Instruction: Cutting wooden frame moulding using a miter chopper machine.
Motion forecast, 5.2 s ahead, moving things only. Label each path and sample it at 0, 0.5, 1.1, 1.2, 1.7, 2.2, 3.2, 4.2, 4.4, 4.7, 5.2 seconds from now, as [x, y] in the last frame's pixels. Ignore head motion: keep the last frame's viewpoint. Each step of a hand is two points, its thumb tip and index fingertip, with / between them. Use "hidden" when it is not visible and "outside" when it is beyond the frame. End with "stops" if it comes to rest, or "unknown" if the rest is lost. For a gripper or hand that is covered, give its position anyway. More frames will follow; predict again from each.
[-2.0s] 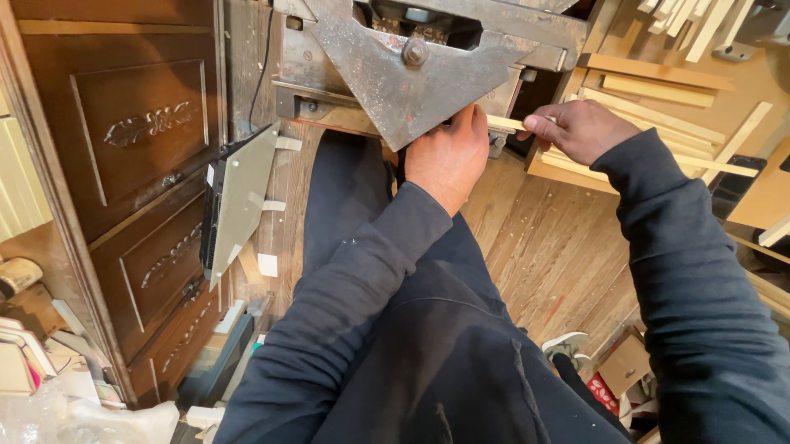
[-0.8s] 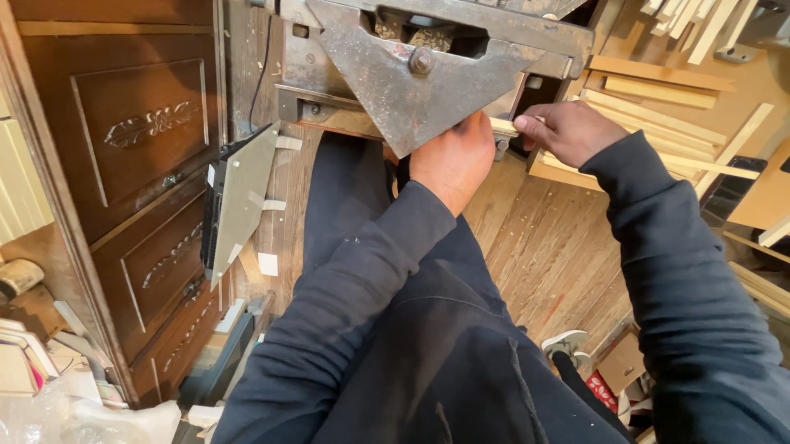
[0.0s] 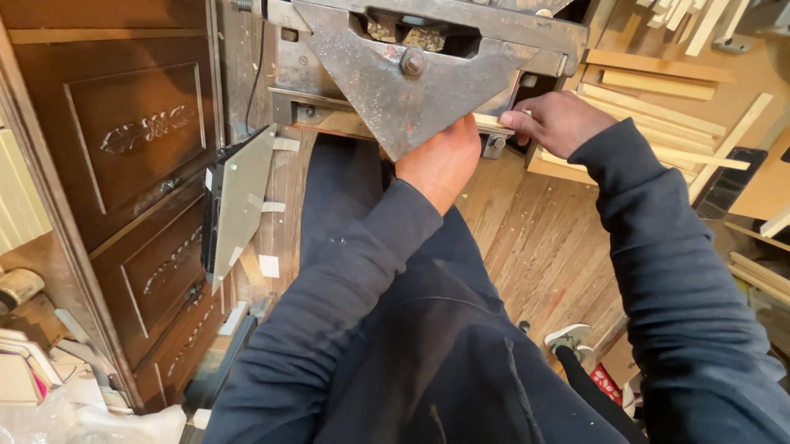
long pale wooden moulding strip: [494, 122] [489, 121] [491, 120] [491, 119] [492, 118] [494, 115] [491, 122] [601, 189] [570, 228] [480, 243] [394, 204]
left hand: [457, 129]/[450, 114] [451, 130]/[445, 116] [451, 131]/[448, 118] [449, 131]/[447, 119] [457, 130]/[453, 117] [459, 130]/[455, 120] [457, 126]/[452, 109] [464, 131]/[461, 131] [479, 158]/[478, 157] [396, 259]/[415, 253] [223, 177]/[232, 178]
right hand: [504, 117]/[516, 131] [498, 118]/[515, 129] [496, 115]/[514, 128] [496, 116]/[510, 125] [493, 114]/[516, 129] [495, 113]/[517, 129] [499, 113]/[515, 126] [629, 189]/[607, 215] [591, 218]/[562, 240] [494, 248]/[475, 266] [424, 231]/[433, 230]

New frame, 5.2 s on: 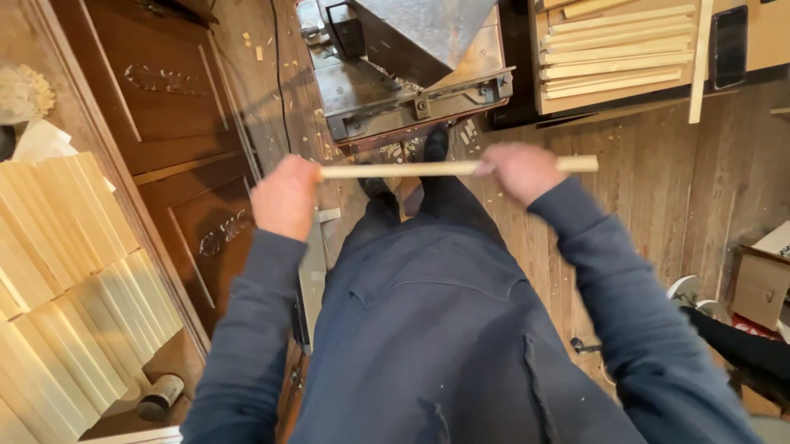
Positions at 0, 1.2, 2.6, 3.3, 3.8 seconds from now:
long pale wooden moulding strip: [447, 168] [433, 79] stops
left hand: [311, 174]/[317, 175] [287, 117]/[297, 91] [400, 179]/[393, 180] stops
right hand: [481, 171]/[489, 169] outside outside outside outside

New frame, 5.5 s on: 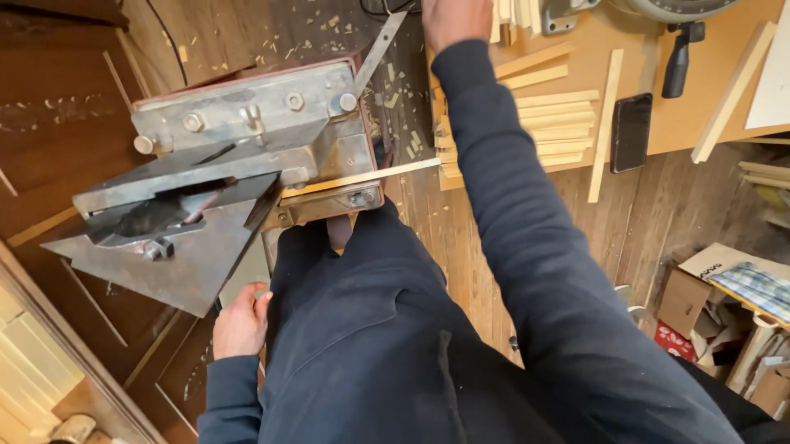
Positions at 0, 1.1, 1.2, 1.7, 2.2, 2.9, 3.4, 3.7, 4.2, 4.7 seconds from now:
long pale wooden moulding strip: [294, 192] [294, 192] [294, 192] [294, 192] [276, 190] [227, 192] [229, 188] [242, 182] [236, 185] [243, 183]
short thin wooden stick: [525, 79] [524, 166] [462, 212] [245, 297] [282, 304] [187, 269] [173, 268] [164, 276] [149, 285] [151, 287]
small wooden spacer piece: hidden hidden hidden hidden hidden hidden [129, 282] [149, 260] [153, 258] [158, 253]
left hand: [268, 293]/[261, 285] [264, 299]/[264, 294] [264, 304]/[263, 294] [203, 311]/[208, 305] [134, 248]/[144, 235] [128, 245]/[133, 238] [91, 253]/[79, 237] [113, 239]/[101, 231] [120, 235]/[109, 232] [128, 230]/[121, 225]
right hand: outside [509, 172]/[527, 165] [463, 221]/[478, 212] [275, 310]/[267, 300] [266, 307]/[273, 291] [193, 266]/[158, 246] [182, 265]/[150, 254] [165, 270]/[144, 261] [149, 278]/[130, 269] [151, 281]/[133, 272]

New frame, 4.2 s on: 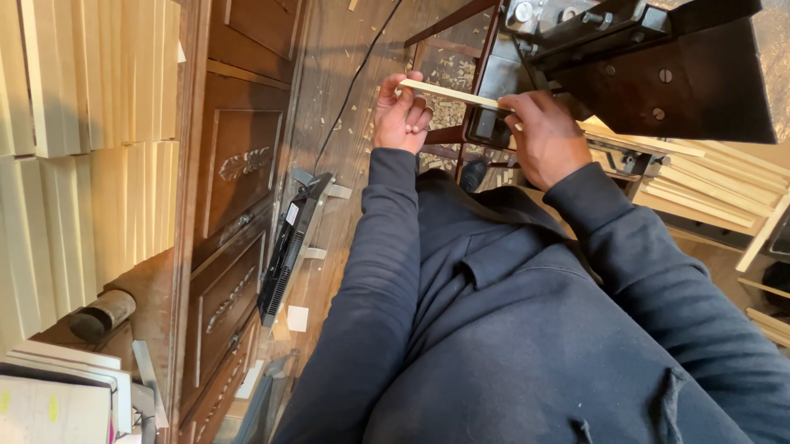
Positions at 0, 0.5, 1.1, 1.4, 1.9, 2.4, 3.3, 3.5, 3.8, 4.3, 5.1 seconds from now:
long pale wooden moulding strip: [494, 104] [500, 105] [505, 104] [505, 102] [499, 100] [484, 106] [465, 116] [466, 117] [462, 117] [476, 116] [465, 122]
short thin wooden stick: [518, 126] [524, 128] [529, 125] [529, 122] [533, 112] [544, 101] [545, 109] [544, 110] [545, 117] [547, 129] [552, 110]
small wooden spacer piece: [412, 128] [411, 127] [413, 125] [415, 123] [384, 128] [400, 195] [522, 65] [514, 80] stops
left hand: [400, 89]/[398, 79] [404, 89]/[404, 81] [409, 87]/[410, 80] [407, 85]/[407, 77] [382, 103]/[386, 89] [407, 199]/[410, 181] [513, 63]/[505, 55] [503, 74]/[503, 71] [502, 73]/[502, 77] [505, 83]/[509, 79] [510, 84]/[506, 79]
right hand: [512, 122]/[503, 103] [514, 124]/[508, 107] [518, 122]/[513, 104] [518, 117]/[514, 100] [526, 104]/[524, 90] [540, 92]/[537, 80] [541, 103]/[542, 79] [544, 106]/[541, 80] [543, 110]/[545, 72] [542, 119]/[549, 78] [540, 105]/[544, 69]

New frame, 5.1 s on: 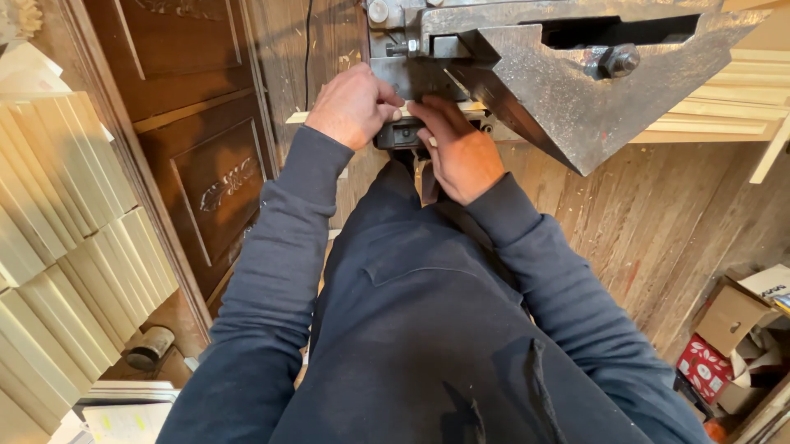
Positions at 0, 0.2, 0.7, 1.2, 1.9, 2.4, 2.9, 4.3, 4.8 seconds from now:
long pale wooden moulding strip: [405, 113] [401, 115] [395, 116] [423, 113] [442, 111] [444, 110] [443, 111] [439, 124] [441, 138]
short thin wooden stick: [433, 142] [434, 142] [434, 143] [430, 159] [438, 204] [439, 204] [439, 203] hidden hidden
left hand: [397, 112]/[394, 105] [390, 103]/[387, 101] [381, 92]/[390, 85] [401, 111]/[400, 102] [398, 114]/[405, 99] [400, 114]/[401, 103] [397, 114]/[403, 102] [276, 131]/[262, 107] [301, 124]/[291, 117]
right hand: [422, 138]/[412, 104] [424, 135]/[414, 109] [423, 138]/[412, 110] [434, 153]/[411, 113] [441, 198]/[415, 170] [439, 200]/[414, 173] [439, 200]/[415, 173] [394, 164]/[406, 156] [394, 173]/[410, 168]

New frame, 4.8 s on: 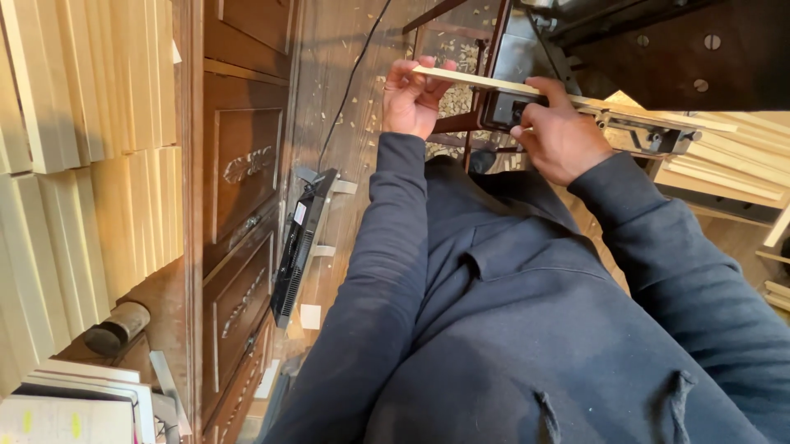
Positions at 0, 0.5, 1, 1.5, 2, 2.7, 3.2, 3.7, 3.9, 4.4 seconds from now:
long pale wooden moulding strip: [578, 101] [581, 96] [583, 86] [581, 75] [580, 76] [584, 77] [580, 73] [588, 74] [585, 75] [553, 69]
left hand: [418, 78]/[412, 68] [419, 72]/[417, 66] [414, 30]/[415, 18] [532, 59]/[529, 57] [533, 61]/[530, 59] [532, 65]/[531, 60] [492, 56]/[489, 53] [513, 58]/[511, 54] [522, 56]/[518, 52] [554, 70]/[544, 67]
right hand: [517, 133]/[531, 132] [520, 131]/[533, 129] [521, 127]/[534, 123] [525, 119]/[537, 114] [522, 118]/[532, 112] [512, 114]/[529, 107] [516, 116]/[528, 110] [538, 119]/[549, 109] stops

